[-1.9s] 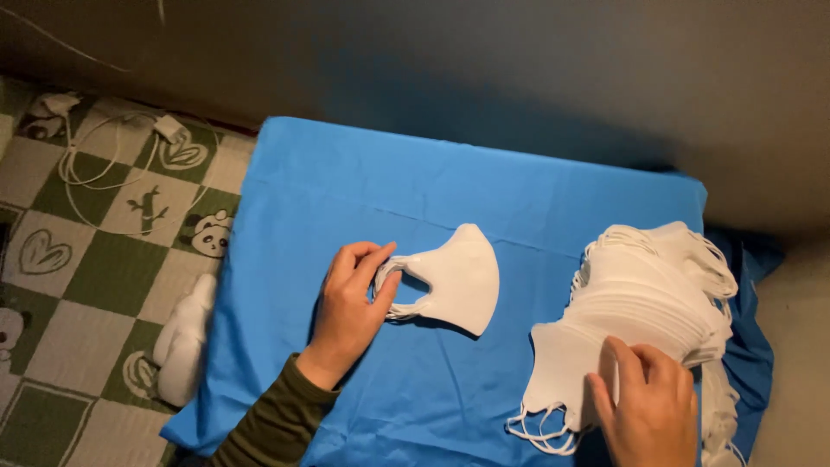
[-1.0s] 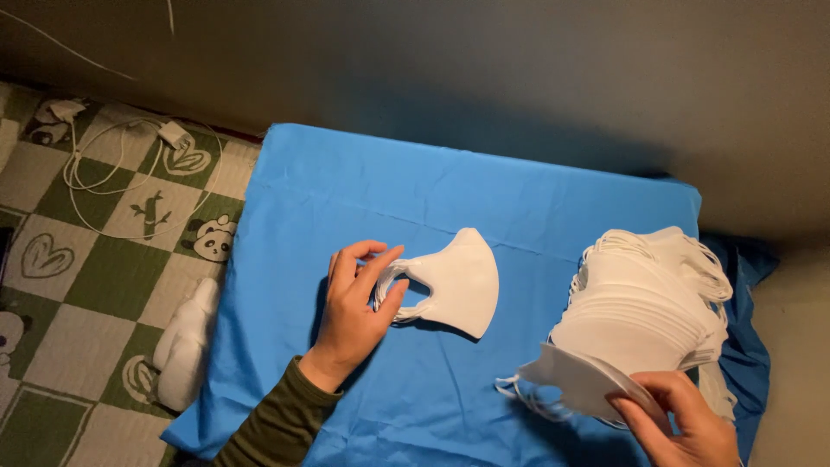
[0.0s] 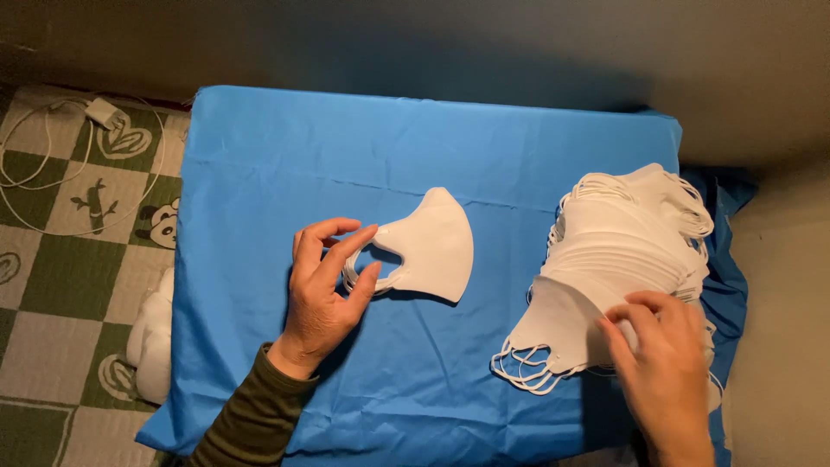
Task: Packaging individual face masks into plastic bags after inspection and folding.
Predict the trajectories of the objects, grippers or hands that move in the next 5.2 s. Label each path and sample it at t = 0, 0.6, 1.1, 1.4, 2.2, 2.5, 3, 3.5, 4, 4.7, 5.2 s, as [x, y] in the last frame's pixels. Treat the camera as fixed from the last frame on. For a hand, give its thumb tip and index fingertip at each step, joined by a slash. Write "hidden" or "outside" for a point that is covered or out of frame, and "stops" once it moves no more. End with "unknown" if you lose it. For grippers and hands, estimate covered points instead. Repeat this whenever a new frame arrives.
white folded face mask: [571, 324] [453, 279] [425, 245] [424, 248] [432, 244] [432, 244] [432, 244] hidden hidden hidden hidden
white folded face mask: hidden [587, 318] [587, 318] [587, 318] [587, 318] [585, 314] [522, 381] [439, 250] [425, 249] [428, 243] [428, 243]
left hand: [377, 267]/[374, 231] [378, 356]/[400, 260] [359, 250]/[361, 221] [357, 252]/[362, 224] [368, 258]/[351, 218] [368, 257]/[351, 218] [386, 374]/[423, 279] [369, 267]/[367, 231] [358, 253]/[357, 223] [367, 262]/[353, 222] [367, 260]/[354, 222]
right hand: [601, 329]/[612, 322] [506, 298]/[510, 265] [468, 251]/[467, 227] [463, 253]/[456, 231] [610, 323]/[632, 293] [603, 319]/[630, 292] [576, 397]/[558, 368] [484, 262]/[497, 221] [465, 260]/[465, 229] [511, 291]/[512, 257] [608, 304]/[619, 270]

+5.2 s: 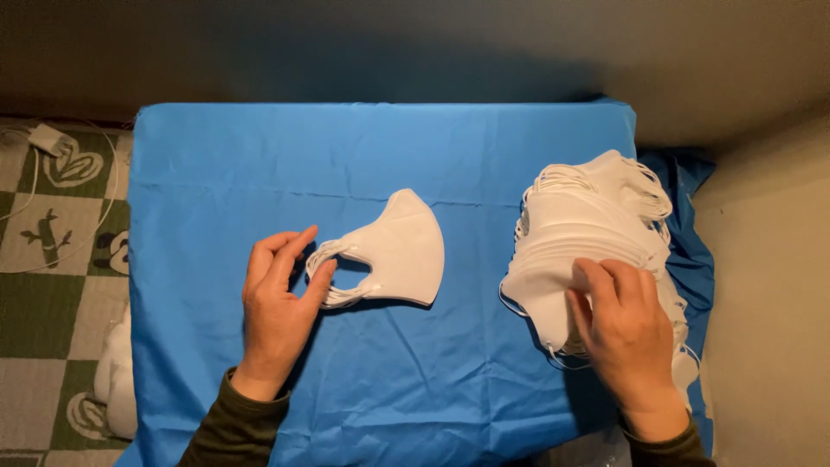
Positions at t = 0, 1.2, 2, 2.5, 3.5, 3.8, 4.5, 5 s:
white folded face mask: [551, 298] [416, 301] [391, 254] [391, 256] [398, 251] [398, 251] [398, 251] hidden
white folded face mask: hidden [543, 302] [543, 302] [543, 302] [536, 292] [543, 276] [531, 342] [408, 257]
left hand: [332, 268]/[315, 230] [355, 338]/[375, 294] [322, 270]/[321, 241] [321, 272]/[323, 235] [329, 268]/[314, 232] [329, 268]/[314, 233] [344, 286]/[326, 236] [339, 299]/[332, 244]
right hand: [576, 292]/[584, 258] [472, 308]/[461, 305] [429, 266]/[432, 234] [427, 266]/[422, 241] [558, 301]/[568, 262] [560, 294]/[570, 260] [562, 360]/[550, 336] [452, 273]/[448, 244]

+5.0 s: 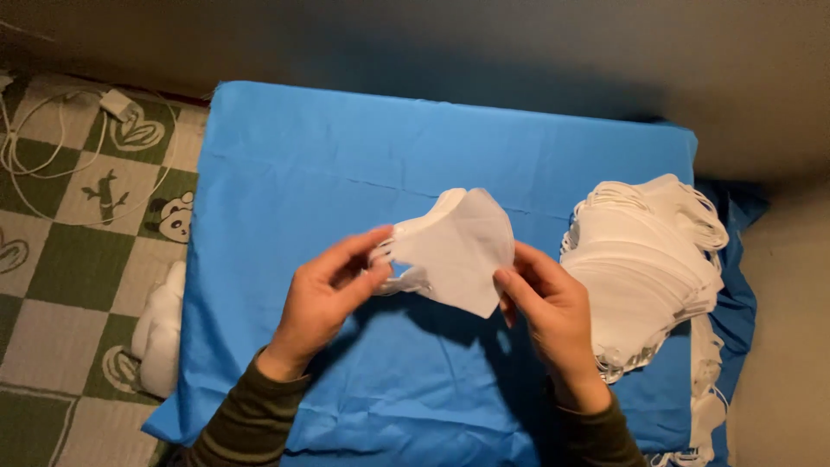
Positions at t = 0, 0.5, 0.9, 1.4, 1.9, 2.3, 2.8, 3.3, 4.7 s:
white folded face mask: [464, 253] [445, 246] [443, 249] [449, 246] [449, 246] [449, 246] [449, 246] [449, 246] hidden
white folded face mask: [616, 309] [616, 309] [616, 309] [616, 309] [616, 309] [598, 304] [593, 303] [481, 346] [445, 251]
left hand: [392, 285]/[391, 231] [375, 249]/[376, 215] [372, 257]/[384, 223] [386, 260]/[372, 216] [385, 259]/[367, 214] [385, 259]/[368, 213] [386, 262]/[369, 215] [378, 402]/[437, 285] [383, 263]/[374, 222]
right hand: [503, 275]/[502, 245] [482, 262]/[486, 226] [477, 263]/[472, 232] [498, 277]/[498, 248] [621, 304]/[639, 273] [619, 301]/[629, 281] [623, 306]/[633, 283] [541, 347]/[525, 336] [502, 275]/[505, 242]

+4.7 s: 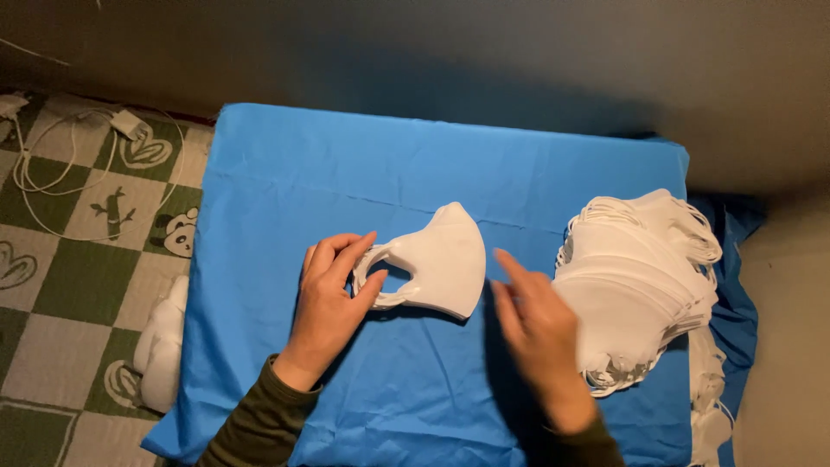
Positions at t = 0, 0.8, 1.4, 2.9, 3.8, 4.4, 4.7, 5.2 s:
white folded face mask: [612, 318] [593, 322] [611, 318] [446, 265] [439, 263] [449, 260] stops
right hand: [500, 287]/[502, 254] [621, 332]/[633, 294] [649, 368]/[639, 339] [482, 274]/[479, 249] [473, 267]/[469, 242] [624, 305]/[643, 275] [625, 307]/[639, 271] [629, 310]/[640, 278]

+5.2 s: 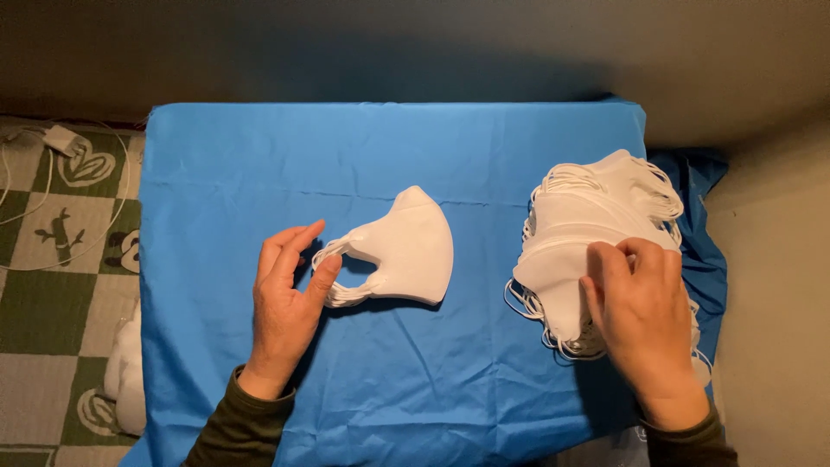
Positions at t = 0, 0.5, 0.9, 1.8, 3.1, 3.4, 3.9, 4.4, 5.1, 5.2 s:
white folded face mask: [558, 283] [558, 280] [521, 348] [401, 254] [407, 254] [407, 254] [407, 254] [407, 254] hidden hidden
white folded face mask: hidden hidden [552, 289] [552, 289] [552, 289] [550, 289] [549, 287] [506, 387] [387, 269] [383, 267]
left hand: [341, 263]/[324, 227] [344, 264]/[323, 226] [345, 313]/[342, 257] [329, 263]/[321, 232] [337, 280]/[334, 229] [343, 281]/[330, 228] [341, 279]/[312, 223] [334, 377]/[359, 269] [329, 291]/[329, 258] [328, 285]/[328, 256]
right hand: [590, 279]/[598, 246] [593, 280]/[599, 263] [563, 390]/[557, 321] [434, 262]/[430, 242] [588, 287]/[594, 253] [587, 285]/[589, 255] [589, 281]/[590, 267] [565, 364]/[544, 340] [454, 286]/[465, 233] [450, 282]/[458, 233]

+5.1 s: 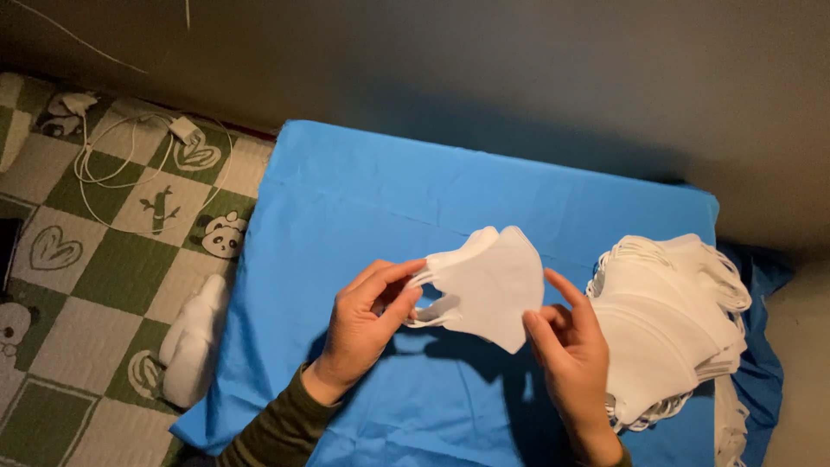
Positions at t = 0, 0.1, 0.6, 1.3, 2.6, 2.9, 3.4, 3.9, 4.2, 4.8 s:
white folded face mask: [638, 357] [638, 357] [638, 357] [638, 357] [615, 363] [598, 404] [498, 356] [488, 296] [491, 276] [483, 275]
left hand: [418, 297]/[425, 268] [418, 292]/[425, 266] [419, 277]/[424, 253] [418, 284]/[425, 247] [420, 287]/[410, 244] [439, 328]/[440, 274] [442, 352]/[462, 319] [413, 289]/[417, 259] [416, 273]/[419, 250] [417, 275]/[419, 243]
right hand: [528, 320]/[546, 273] [523, 315]/[539, 271] [511, 301]/[517, 273] [510, 303]/[508, 273] [637, 370]/[651, 360] [635, 436]/[620, 404] [556, 366]/[543, 341] [524, 323]/[535, 279] [521, 292]/[523, 262] [510, 294]/[510, 266]

